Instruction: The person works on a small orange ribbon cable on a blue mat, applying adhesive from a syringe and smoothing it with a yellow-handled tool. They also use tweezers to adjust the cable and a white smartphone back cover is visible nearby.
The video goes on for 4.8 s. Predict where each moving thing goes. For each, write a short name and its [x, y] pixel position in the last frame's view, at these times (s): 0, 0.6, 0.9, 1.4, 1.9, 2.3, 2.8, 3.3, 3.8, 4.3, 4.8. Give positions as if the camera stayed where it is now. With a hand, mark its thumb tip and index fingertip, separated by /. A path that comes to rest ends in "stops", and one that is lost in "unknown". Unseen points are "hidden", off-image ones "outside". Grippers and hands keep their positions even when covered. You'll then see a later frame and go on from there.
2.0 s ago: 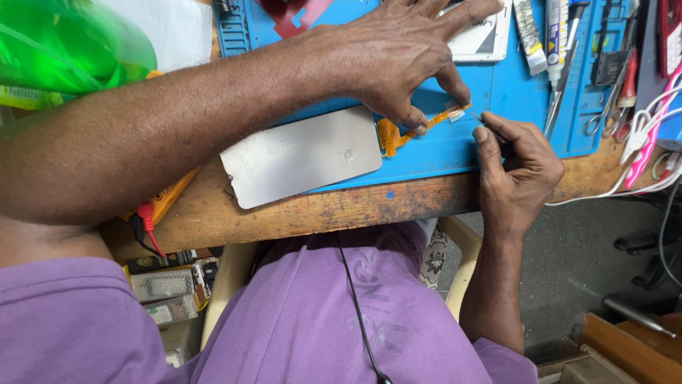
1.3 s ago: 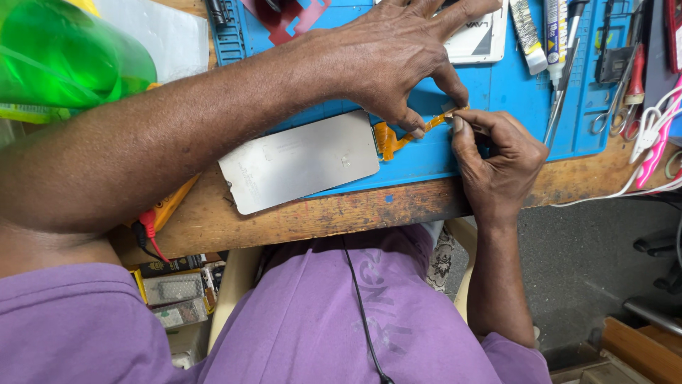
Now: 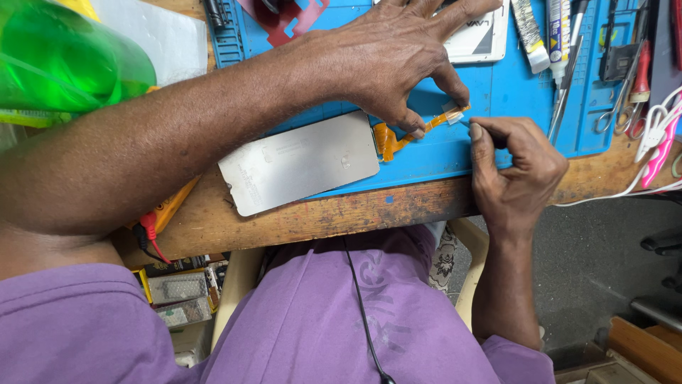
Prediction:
right hand: [473, 119]/[475, 121] [457, 113]/[462, 109] [451, 115]/[456, 113] [447, 116]/[451, 115] [448, 119]/[451, 117] [445, 118]/[451, 117] [445, 118]/[448, 114] [442, 119]/[447, 112] [448, 116]/[453, 111] [442, 123]/[446, 119] [446, 122]/[450, 116]

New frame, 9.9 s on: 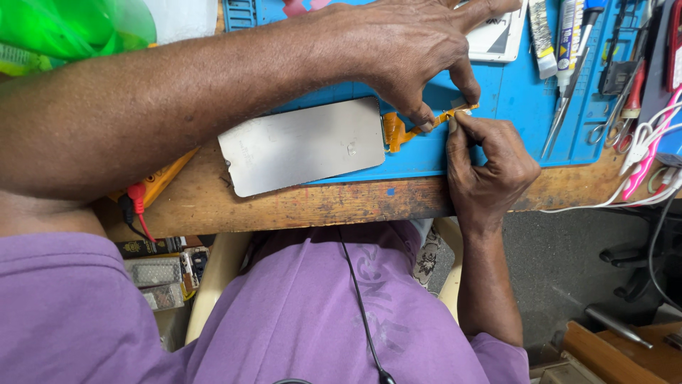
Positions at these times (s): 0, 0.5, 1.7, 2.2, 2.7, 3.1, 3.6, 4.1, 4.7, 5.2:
syringe with green plunger: [569, 32] [569, 32] [569, 32] [602, 23] [619, 113] [576, 105] [566, 107] [619, 97] outside outside
left hand: [414, 128]/[471, 99] [415, 129]/[471, 102] [399, 149]/[447, 120] [423, 127]/[478, 91] [424, 115]/[484, 81] [423, 112]/[486, 79] [418, 110]/[485, 80] [422, 112]/[484, 81] [441, 127]/[484, 92] [440, 115]/[482, 79]
right hand: [457, 121]/[461, 119] [462, 114]/[468, 111] [550, 111]/[577, 89] [583, 10]/[605, 7] [555, 118]/[633, 122] [539, 120]/[665, 129] [540, 120]/[659, 130] [596, 103]/[651, 98] outside [642, 245]/[636, 240]

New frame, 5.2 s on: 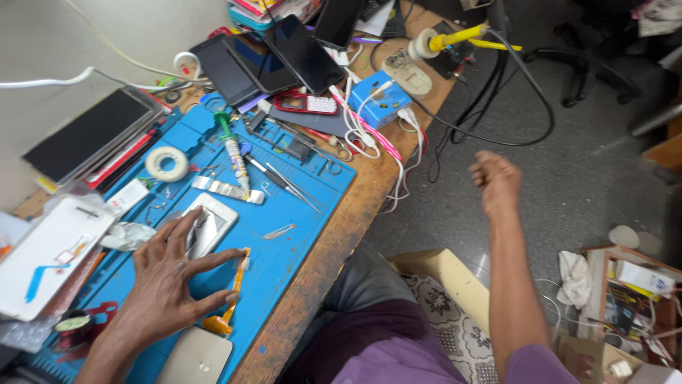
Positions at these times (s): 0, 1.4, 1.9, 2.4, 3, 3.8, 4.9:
yellow-handled soldering iron: [493, 45] [446, 217] [296, 229] [291, 235] [293, 234] [278, 306] [303, 248]
left hand: [235, 304]/[240, 258] [255, 293]/[253, 253] [257, 296]/[255, 252] [257, 298]/[259, 254] [254, 301]/[256, 256] stops
right hand: [482, 154]/[477, 155] [391, 205]/[394, 197] [303, 215]/[298, 204] [301, 220]/[294, 209] [302, 219]/[297, 209] [303, 277]/[296, 270] [314, 230]/[310, 220]

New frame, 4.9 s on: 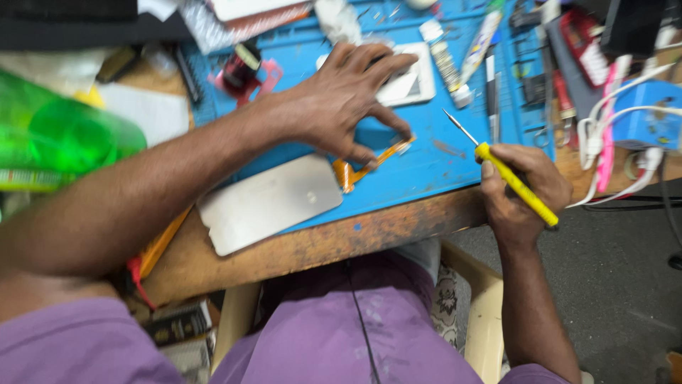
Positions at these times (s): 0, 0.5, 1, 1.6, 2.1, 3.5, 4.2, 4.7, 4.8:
yellow-handled soldering iron: [505, 174] [499, 153] [498, 151] [493, 185] [456, 211] [451, 209] [470, 207] [471, 198] [470, 197]
right hand: [488, 160]/[497, 148] [480, 140]/[491, 125] [480, 139]/[490, 125] [477, 171]/[483, 162] [436, 196]/[441, 186] [433, 194]/[435, 183] [448, 192]/[459, 187] [442, 182]/[447, 180] [441, 182]/[446, 180]

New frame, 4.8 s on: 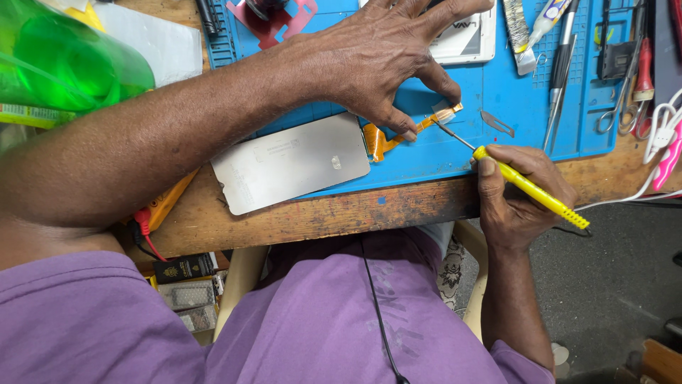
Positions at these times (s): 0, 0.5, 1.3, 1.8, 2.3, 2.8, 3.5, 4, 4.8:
yellow-handled soldering iron: [517, 178] [512, 182] [527, 179] [585, 133] [572, 129] [580, 129] [512, 183] stops
left hand: [396, 142]/[448, 103] [398, 141]/[451, 108] [401, 128]/[455, 96] [407, 146]/[454, 109] [406, 142]/[454, 109] [405, 143]/[455, 108] [397, 145]/[451, 103] [396, 139]/[452, 105] [398, 139]/[453, 101]
right hand: [487, 156]/[493, 155] [482, 159]/[489, 158] [501, 158]/[509, 155] [561, 109]/[579, 99] [540, 108]/[562, 91] [552, 106]/[569, 97] [486, 160]/[493, 157] [480, 160]/[490, 158] [479, 160]/[488, 157]

